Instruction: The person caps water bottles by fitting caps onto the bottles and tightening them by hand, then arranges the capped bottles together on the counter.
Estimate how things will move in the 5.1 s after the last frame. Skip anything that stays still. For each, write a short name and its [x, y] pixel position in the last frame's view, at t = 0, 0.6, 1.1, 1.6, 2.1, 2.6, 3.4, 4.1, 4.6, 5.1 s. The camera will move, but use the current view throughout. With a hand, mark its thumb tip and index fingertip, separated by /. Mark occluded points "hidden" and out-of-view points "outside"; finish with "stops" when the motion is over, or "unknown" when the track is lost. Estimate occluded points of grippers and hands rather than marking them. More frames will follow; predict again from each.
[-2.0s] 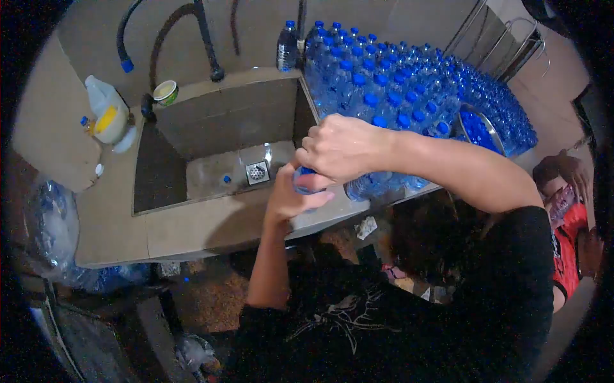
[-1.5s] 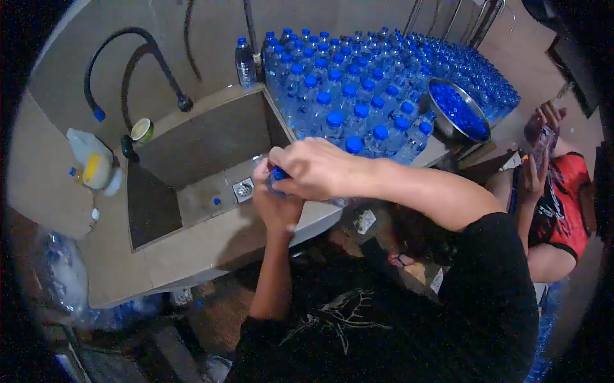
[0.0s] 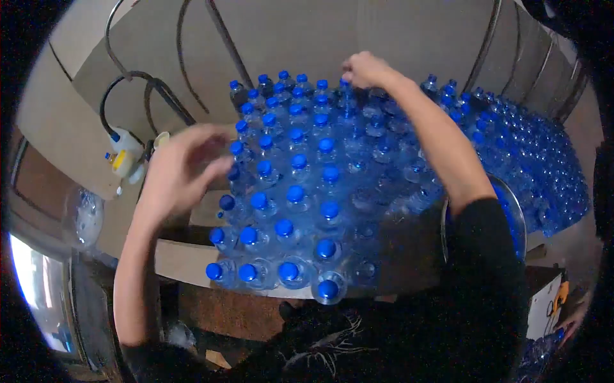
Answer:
clear plastic water bottle: hidden [348, 103] [343, 106] [306, 52] [152, 242] [164, 273] [160, 274] [182, 276] hidden hidden
blue bottle cap: hidden hidden hidden [497, 153] [383, 190] [147, 248] [146, 259] hidden hidden hidden
left hand: [229, 165]/[220, 136] [356, 96]/[341, 86] [345, 94]/[331, 83] outside [127, 227]/[121, 216] [157, 258]/[149, 251] [170, 265]/[172, 247] [183, 263]/[176, 231] [196, 249]/[189, 238] [185, 273]/[180, 248]
right hand: [345, 76]/[349, 68] [470, 189]/[476, 186] [468, 191]/[473, 185] [498, 161]/[495, 152] [378, 100]/[397, 111] [153, 255]/[154, 245] [149, 263]/[145, 255] [154, 259]/[168, 255] [160, 271]/[173, 275] [164, 271]/[170, 272]

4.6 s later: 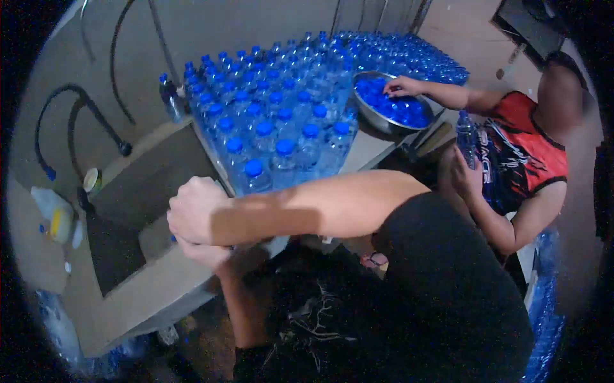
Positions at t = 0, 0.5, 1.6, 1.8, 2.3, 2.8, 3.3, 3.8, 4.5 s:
clear plastic water bottle: hidden hidden [271, 26] [265, 50] hidden hidden hidden hidden hidden
clear plastic water bottle: hidden hidden hidden hidden hidden [275, 66] [273, 46] [157, 134] [168, 263]
blue bottle cap: hidden hidden hidden hidden hidden hidden [401, 71] [312, 41] [151, 237]
left hand: [199, 212]/[184, 210] [208, 230]/[183, 219] [199, 314]/[186, 311] [186, 267]/[173, 263] [270, 47]/[265, 38] [278, 59]/[263, 56] [270, 31]/[254, 29] [137, 99]/[127, 87] [178, 230]/[156, 215]
right hand: [184, 233]/[200, 230] [185, 238]/[194, 232] outside [256, 30]/[262, 28] [374, 38]/[376, 37] [384, 95]/[385, 94] [398, 73]/[399, 68] [314, 48]/[303, 36] [160, 233]/[141, 236]

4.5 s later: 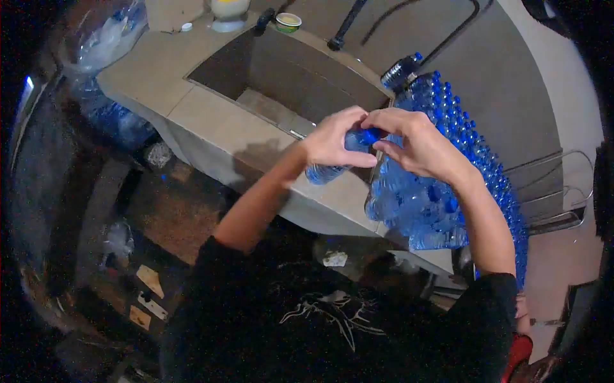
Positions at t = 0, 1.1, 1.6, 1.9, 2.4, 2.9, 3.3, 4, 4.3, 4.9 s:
clear plastic water bottle: [338, 158] [333, 165] [352, 174] [365, 168] [418, 158] [505, 143] [471, 148] hidden hidden hidden
blue bottle cap: [370, 137] hidden hidden hidden [448, 134] [527, 135] hidden hidden hidden hidden
clear plastic water bottle: hidden hidden hidden hidden hidden hidden hidden [472, 163] [508, 159] [388, 165]
blue bottle cap: hidden hidden hidden hidden hidden hidden hidden hidden [496, 233] [483, 159]
left hand: [375, 158]/[374, 129] [367, 174]/[380, 125] [377, 188]/[382, 157] [384, 177]/[379, 147] [365, 186]/[357, 149] [296, 191]/[291, 178] [460, 183]/[467, 164] [474, 166]/[476, 153] [521, 148]/[518, 128] [396, 154]/[403, 131]
right hand: [380, 146]/[367, 125] [363, 141]/[377, 135] [374, 163]/[384, 147] [374, 153]/[384, 147] [440, 137]/[444, 138] [523, 131]/[526, 136] [471, 142]/[474, 141] [480, 237]/[483, 235] [489, 237]/[495, 233] [480, 167]/[487, 143]

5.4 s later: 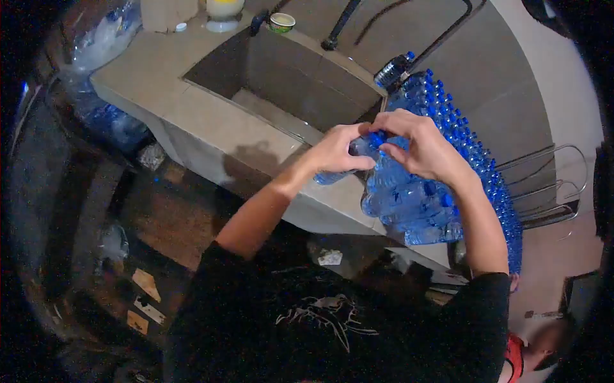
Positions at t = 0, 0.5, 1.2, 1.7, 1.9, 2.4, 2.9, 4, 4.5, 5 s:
clear plastic water bottle: [347, 159] [346, 154] [366, 157] [365, 167] [366, 161] [364, 173] [440, 152] hidden hidden hidden
clear plastic water bottle: hidden hidden hidden hidden hidden hidden hidden hidden [474, 177] [530, 145]
left hand: [372, 165]/[375, 137] [368, 163]/[372, 141] [385, 163]/[364, 128] [381, 175]/[385, 141] [391, 165]/[378, 139] [380, 178]/[373, 153] [391, 170]/[388, 128] [482, 179]/[491, 165] [474, 180]/[475, 166] [554, 129]/[552, 119]
right hand: [387, 149]/[375, 129] [380, 146]/[375, 128] [372, 131]/[388, 152] [385, 148]/[394, 158] [380, 143]/[384, 155] [370, 150]/[384, 154] [472, 136]/[473, 140] [506, 193]/[505, 193] [472, 251]/[474, 246] [490, 239]/[496, 235]

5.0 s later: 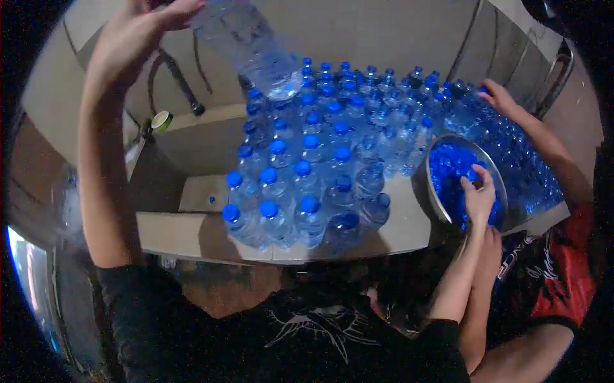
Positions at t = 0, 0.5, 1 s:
clear plastic water bottle: [248, 46] [174, 232] [167, 232]
blue bottle cap: [471, 175] [184, 193] [154, 216]
left hand: outside [173, 218]/[169, 205] [183, 228]/[184, 208]
right hand: [465, 179]/[473, 166] [189, 200]/[184, 181] [160, 219]/[149, 211]

